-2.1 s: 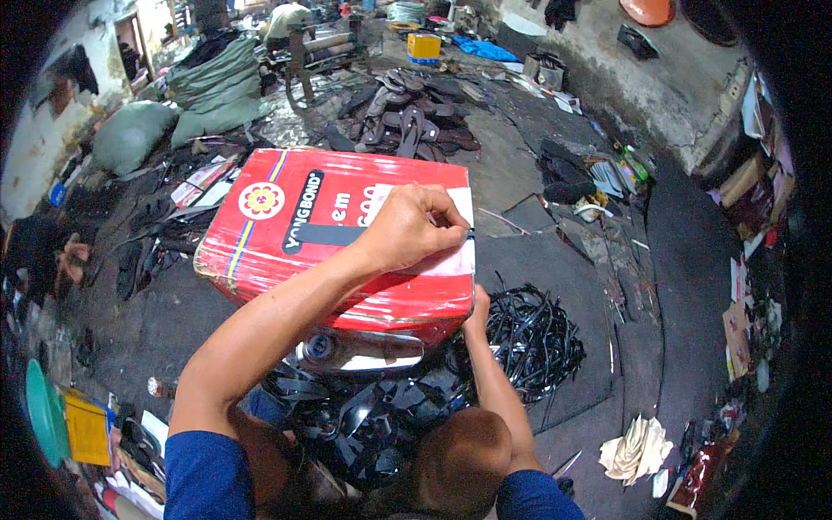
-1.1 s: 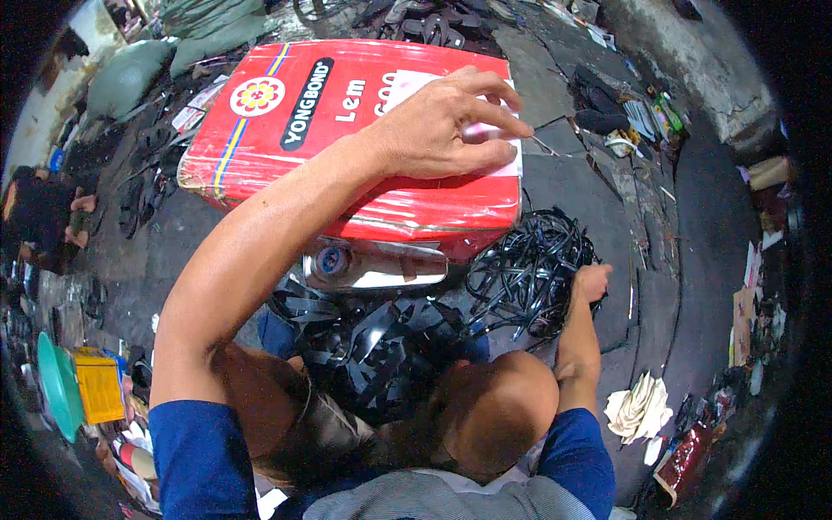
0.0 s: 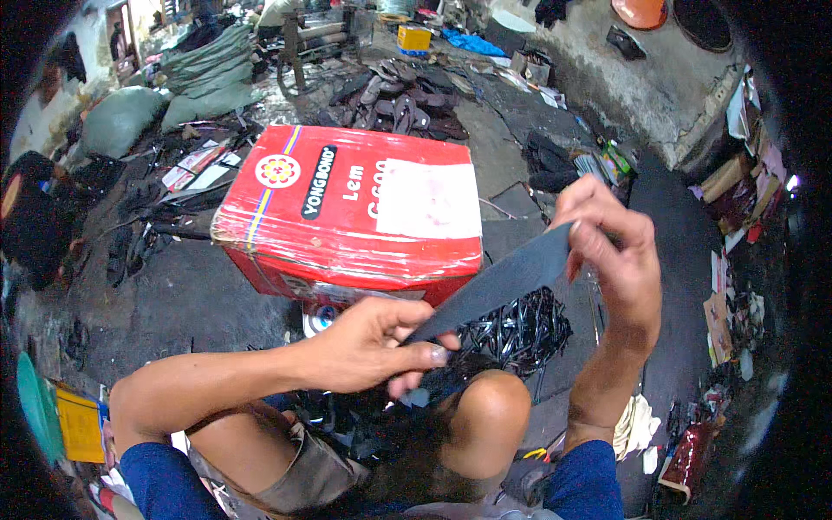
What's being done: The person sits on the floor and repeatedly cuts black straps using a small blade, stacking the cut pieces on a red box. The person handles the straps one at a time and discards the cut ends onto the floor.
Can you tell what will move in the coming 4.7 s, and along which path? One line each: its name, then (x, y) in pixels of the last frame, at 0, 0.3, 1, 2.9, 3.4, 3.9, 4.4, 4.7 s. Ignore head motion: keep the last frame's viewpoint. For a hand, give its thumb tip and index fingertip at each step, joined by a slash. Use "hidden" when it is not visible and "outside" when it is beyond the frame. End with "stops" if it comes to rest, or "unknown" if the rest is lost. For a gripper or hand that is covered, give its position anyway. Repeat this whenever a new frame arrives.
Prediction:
black strap: (478, 295) (361, 206) (315, 201) (322, 207) (331, 203) (356, 209) (463, 243) (478, 260)
left hand: (439, 364)/(448, 345) (259, 233)/(265, 225) (449, 212)/(452, 185) (462, 211)/(459, 209) (471, 208)/(468, 206) (470, 207)/(467, 208) (462, 209)/(469, 204) (464, 212)/(476, 206)
right hand: (562, 236)/(546, 232) (537, 182)/(533, 178) (455, 210)/(466, 190) (482, 204)/(480, 219) (487, 163)/(492, 184) (466, 256)/(465, 265) (452, 310)/(451, 317) (488, 309)/(488, 312)

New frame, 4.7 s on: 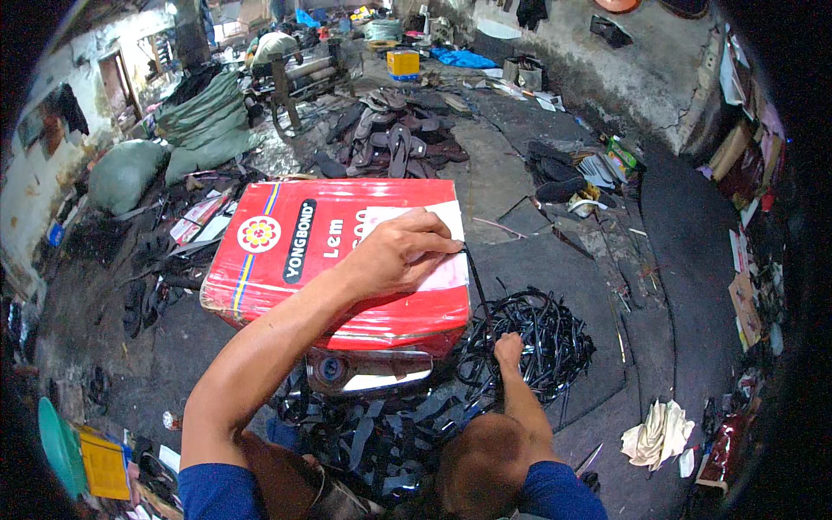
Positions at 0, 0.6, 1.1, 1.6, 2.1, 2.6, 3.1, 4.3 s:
black strap: hidden hidden hidden (412, 404) (432, 376) (421, 320) (382, 314) (312, 270)
left hand: (448, 256)/(460, 248) (442, 271)/(455, 248) (445, 291)/(456, 243) (406, 436)/(422, 383) (431, 406)/(439, 391) (372, 370)/(369, 382) (277, 407)/(282, 414) (183, 258)/(180, 250)
right hand: (502, 336)/(502, 339) (536, 334)/(538, 336) (408, 446)/(411, 432) (414, 422)/(414, 416) (493, 353)/(481, 332) (581, 184)/(576, 211) (559, 142)/(554, 171) (446, 239)/(447, 226)

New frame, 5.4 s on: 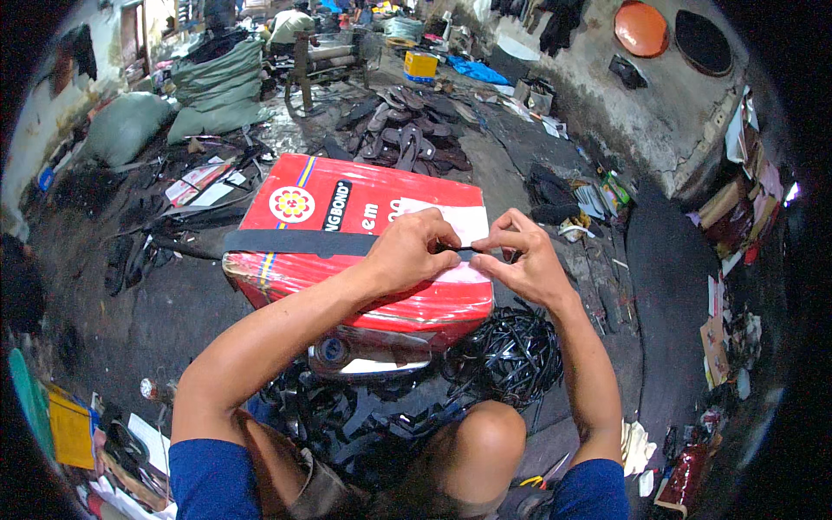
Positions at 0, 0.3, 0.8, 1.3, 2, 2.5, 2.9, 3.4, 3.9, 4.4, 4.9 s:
black strap: (331, 243) (330, 243) (332, 241) (333, 243) (348, 247) (463, 278) (460, 298) (482, 299) (501, 356) hidden hidden
left hand: (456, 260)/(454, 246) (453, 255)/(449, 246) (451, 245)/(446, 244) (470, 249)/(468, 246) (474, 250)/(471, 248) (467, 248)/(466, 245) (463, 253)/(472, 249) (465, 255)/(481, 251) (463, 267)/(477, 252) (444, 330)/(470, 306) (448, 410)/(463, 362)
right hand: (480, 263)/(480, 246) (477, 253)/(478, 244) (477, 234)/(487, 238) (490, 244)/(485, 257) (484, 227)/(479, 237) (448, 327)/(448, 335) (459, 341)/(456, 346) (494, 340)/(493, 343) (534, 354)/(541, 363) (413, 417)/(421, 413) (470, 370)/(461, 347)

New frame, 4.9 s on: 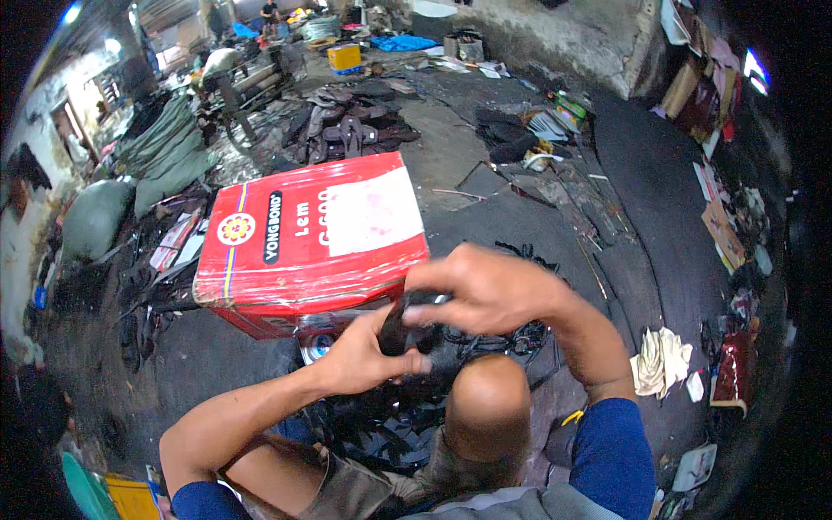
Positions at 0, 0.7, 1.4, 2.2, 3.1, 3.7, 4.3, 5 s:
black strap: (397, 331) (454, 273) (390, 221) (308, 235) (283, 250) (283, 244) (284, 244) (296, 240)
left hand: (426, 369)/(428, 317) (425, 364)/(433, 368) (338, 427)/(349, 416) (297, 258)/(315, 263) (392, 221)/(386, 209) (394, 225)/(389, 215) (392, 212)/(389, 211) (415, 207)/(410, 207)
right hand: (413, 321)/(405, 302) (513, 83)/(506, 117) outside/(589, 20) (351, 160)/(355, 156) (403, 216)/(403, 205) (412, 223)/(408, 205) (412, 199)/(419, 200) (424, 161)/(426, 188)

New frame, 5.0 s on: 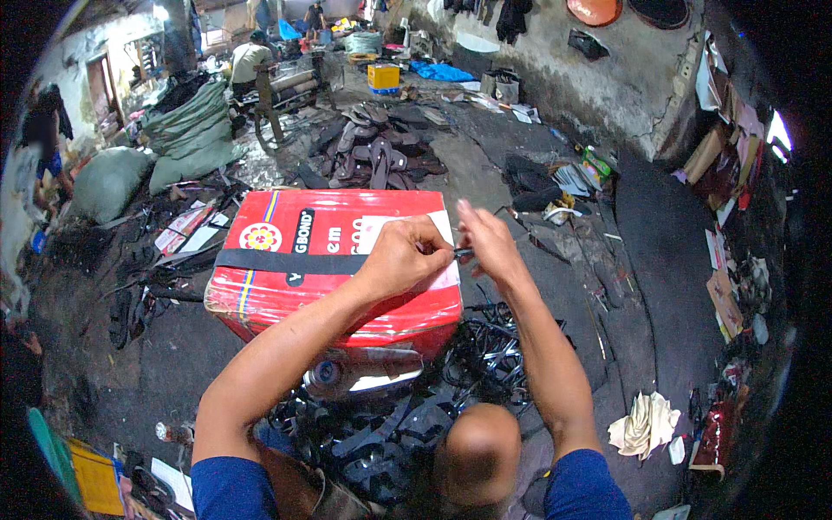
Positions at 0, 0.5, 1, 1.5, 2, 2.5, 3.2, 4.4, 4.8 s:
black strap: (318, 264) (334, 265) (442, 288) (474, 296) (469, 293) (483, 299) hidden hidden hidden
left hand: (447, 253)/(442, 252) (439, 255)/(435, 256) (432, 257)/(433, 256) (445, 260)/(455, 253) (444, 260)/(453, 253) (432, 266)/(446, 255) (442, 297)/(453, 250) (372, 361)/(377, 356) (373, 359)/(373, 339)
right hand: (462, 208)/(458, 234) (446, 278)/(446, 286) (447, 347)/(448, 354) (485, 348)/(486, 351) (516, 343)/(520, 343) (530, 339)/(532, 343) (400, 424)/(399, 408) (452, 393)/(472, 392) (449, 392)/(443, 393)

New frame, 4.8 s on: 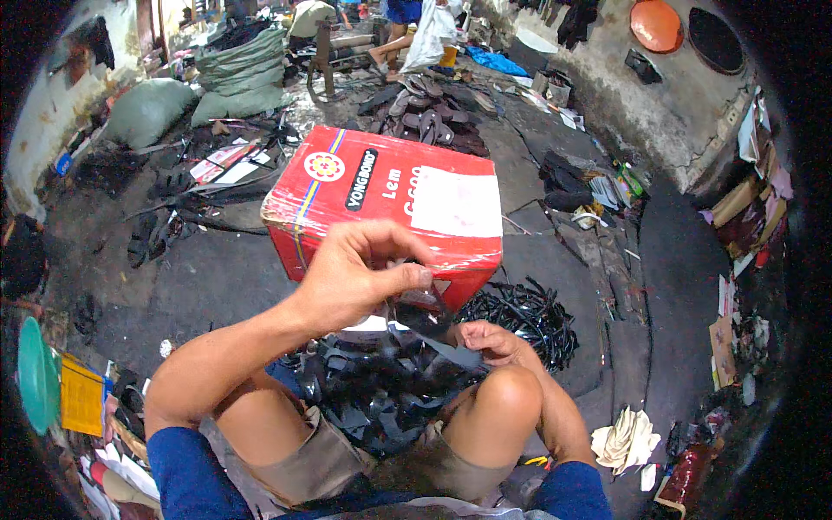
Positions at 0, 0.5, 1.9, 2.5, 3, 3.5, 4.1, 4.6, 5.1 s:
black strap: (442, 348) (438, 332) (363, 207) (361, 198) (358, 196) (360, 196) (367, 191) (361, 197) (484, 250)
left hand: (423, 279)/(426, 262) (387, 358)/(396, 338) (280, 161)/(279, 140) (473, 218)/(471, 209) (472, 214)/(470, 208) (476, 208)/(473, 205) (493, 207)/(488, 206) stops
right hand: (465, 346)/(458, 347) (531, 307)/(534, 312) (471, 212)/(473, 202) (488, 220)/(489, 211) (486, 215)/(486, 207) (495, 199)/(497, 209) (525, 188)/(505, 214) (487, 217)/(485, 230) (468, 313)/(467, 322)

